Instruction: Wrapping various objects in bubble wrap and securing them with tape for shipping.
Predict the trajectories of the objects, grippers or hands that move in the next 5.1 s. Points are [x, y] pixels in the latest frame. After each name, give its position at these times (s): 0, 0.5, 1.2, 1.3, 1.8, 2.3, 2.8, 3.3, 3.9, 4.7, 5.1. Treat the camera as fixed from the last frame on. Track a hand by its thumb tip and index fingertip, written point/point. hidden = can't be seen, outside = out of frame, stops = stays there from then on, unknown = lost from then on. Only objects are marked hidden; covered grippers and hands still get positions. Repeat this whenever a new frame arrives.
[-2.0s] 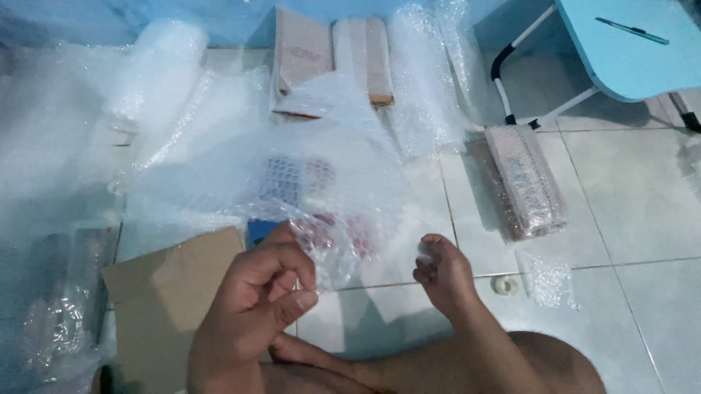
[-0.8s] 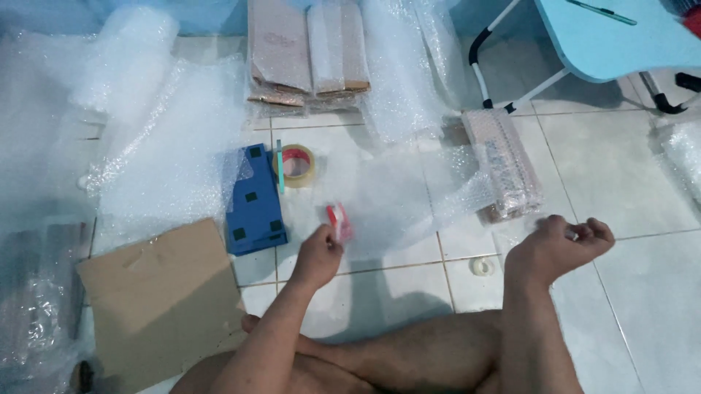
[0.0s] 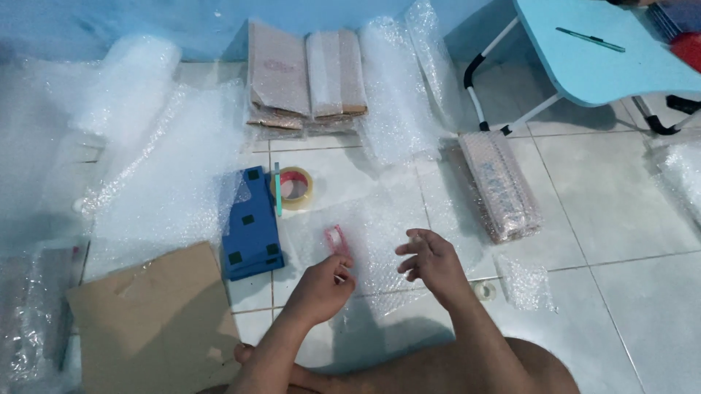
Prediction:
clear bubble wrap sheet: [378, 246] [385, 243] [400, 247] [400, 247] [401, 243] [396, 247] [380, 232] [372, 226] [370, 259] stops
red tape dispenser: [336, 242] [336, 242] [340, 243] [332, 246] [304, 258] [254, 297] stops
left hand: [349, 284]/[351, 269] [335, 263]/[320, 250] [347, 289]/[354, 261] [343, 289]/[349, 262] [339, 280]/[330, 271] [298, 305]/[289, 303] [353, 265]/[306, 202] [325, 232]/[304, 223] [332, 266]/[313, 241] [355, 288]/[343, 250] [222, 248]/[222, 250]
right hand: [419, 241]/[408, 235] [526, 291]/[516, 277] [410, 286]/[426, 267] [383, 290]/[406, 266] [350, 322]/[354, 280] [365, 311]/[363, 306] [455, 225]/[445, 211] [433, 246]/[439, 220] [413, 248]/[434, 225] [381, 293]/[393, 242] [291, 251]/[298, 245]

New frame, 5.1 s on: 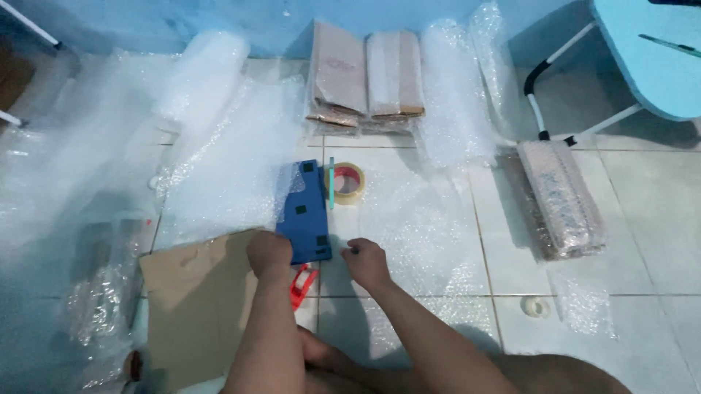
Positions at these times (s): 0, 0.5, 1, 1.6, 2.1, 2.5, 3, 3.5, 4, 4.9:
clear bubble wrap sheet: [425, 263] [425, 263] [425, 263] [425, 263] [425, 263] [425, 263] [425, 263] [425, 263] [408, 266] [422, 285]
blue panel with black squares: [301, 210] [299, 212] [295, 212] [300, 214] [300, 211] [295, 204] [397, 258] [409, 225] [423, 220] [421, 229]
left hand: [277, 238]/[276, 240] [278, 247]/[281, 251] [267, 248]/[275, 252] [280, 251]/[284, 255] [275, 251]/[280, 254] [274, 243]/[267, 245] [342, 234]/[342, 234] [375, 248]/[377, 246] [393, 312]/[394, 266] [430, 338]/[422, 301]
right hand: [344, 248]/[350, 243] [322, 243]/[325, 243] [323, 243]/[324, 243] [333, 255]/[327, 251] [334, 244]/[330, 241] [329, 236]/[328, 230] [467, 302]/[457, 299] [466, 253]/[459, 245] [476, 243]/[471, 233] [476, 250]/[473, 241]

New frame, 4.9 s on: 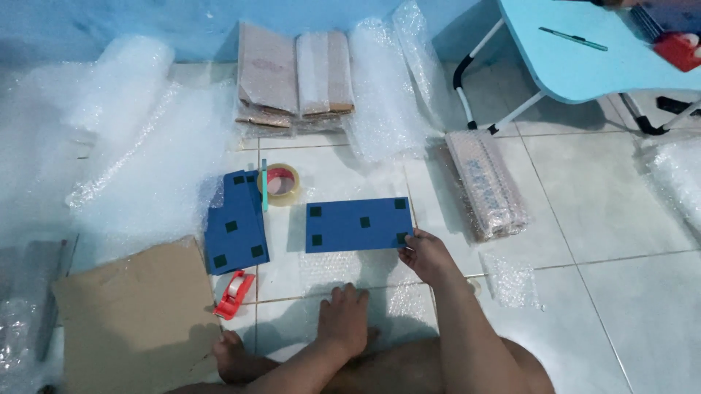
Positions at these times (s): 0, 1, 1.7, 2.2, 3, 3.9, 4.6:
clear bubble wrap sheet: [361, 279] [356, 271] [356, 271] [356, 271] [356, 271] [357, 261] [355, 271]
blue panel with black squares: [358, 224] [350, 239] stops
left hand: [368, 330]/[360, 295] [315, 253]/[305, 249] [314, 256]/[304, 246] [316, 257]/[305, 248] [315, 246]/[289, 230] [301, 208]/[289, 207] [305, 226]/[312, 221]
right hand: [409, 240]/[406, 231] [398, 250]/[399, 247] [400, 249]/[402, 244] [398, 248]/[401, 244] [392, 235]/[409, 229] [396, 199]/[400, 198] [402, 219]/[392, 216]

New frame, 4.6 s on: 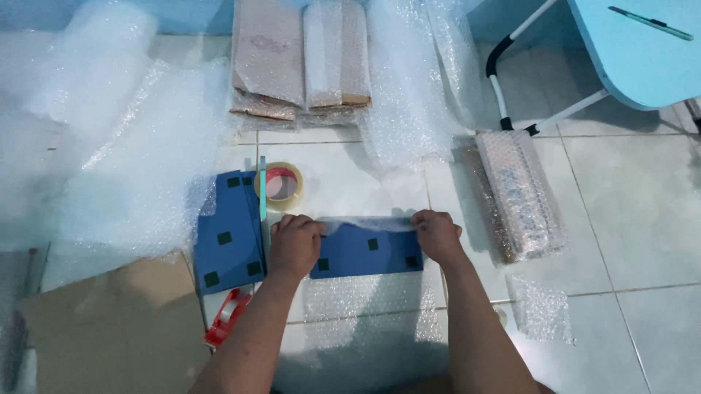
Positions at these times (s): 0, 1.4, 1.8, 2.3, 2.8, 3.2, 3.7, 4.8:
red tape dispenser: [226, 317] [226, 317] [226, 317] [226, 317] [226, 317] [226, 317] hidden [303, 307]
left hand: [315, 236]/[323, 230] [350, 254]/[362, 239] [353, 259]/[363, 247] [352, 257]/[363, 246] [348, 253]/[355, 241] [310, 230]/[312, 226] [215, 219]/[211, 214] [290, 285]/[286, 283]
right hand: [425, 230]/[413, 224] [387, 244]/[370, 237] [390, 254]/[371, 248] [386, 266]/[370, 250] [389, 266]/[371, 249] [367, 228]/[363, 219] [301, 213]/[307, 205] [322, 321]/[314, 300]

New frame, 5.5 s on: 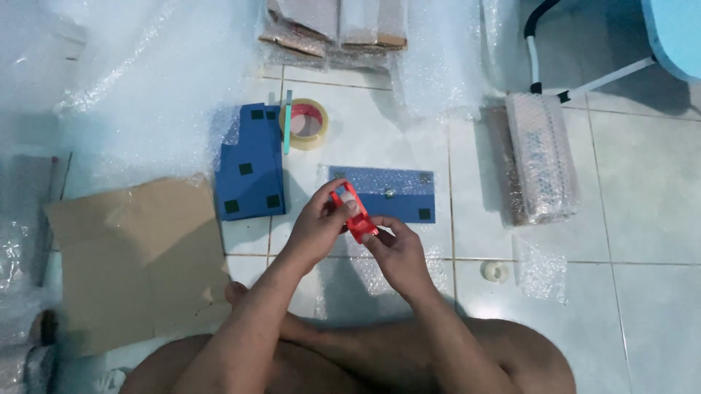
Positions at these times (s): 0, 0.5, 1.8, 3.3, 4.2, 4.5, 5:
left hand: [355, 201]/[344, 179] [346, 202]/[343, 188] [356, 232]/[344, 187] [349, 225]/[330, 172] [343, 219]/[336, 166] [347, 221]/[342, 172] [354, 222]/[349, 179]
right hand: [366, 241]/[370, 223] [362, 243]/[366, 226] [373, 234]/[367, 248] [365, 238]/[360, 253] [359, 238]/[362, 250] [361, 236]/[365, 247] [371, 239]/[372, 239]

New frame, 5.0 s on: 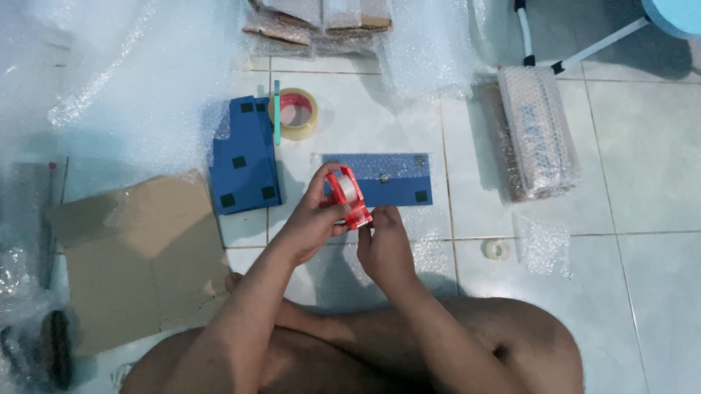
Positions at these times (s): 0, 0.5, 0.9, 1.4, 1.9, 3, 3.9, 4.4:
red tape dispenser: [348, 197] [298, 200] [305, 199] [306, 197] [306, 197] [307, 199] [306, 197] [294, 197]
left hand: [347, 208]/[340, 164] [297, 208]/[288, 178] [304, 213]/[293, 186] [303, 212]/[293, 185] [302, 212]/[294, 185] [303, 212]/[293, 186] [306, 213]/[293, 185] [283, 206]/[276, 189]
right hand: [366, 224]/[367, 224] [395, 201]/[393, 201] [381, 182]/[394, 172] [374, 177]/[377, 175] [380, 178]/[381, 177] [377, 177]/[376, 180] [377, 172]/[411, 173] [438, 171]/[453, 166]

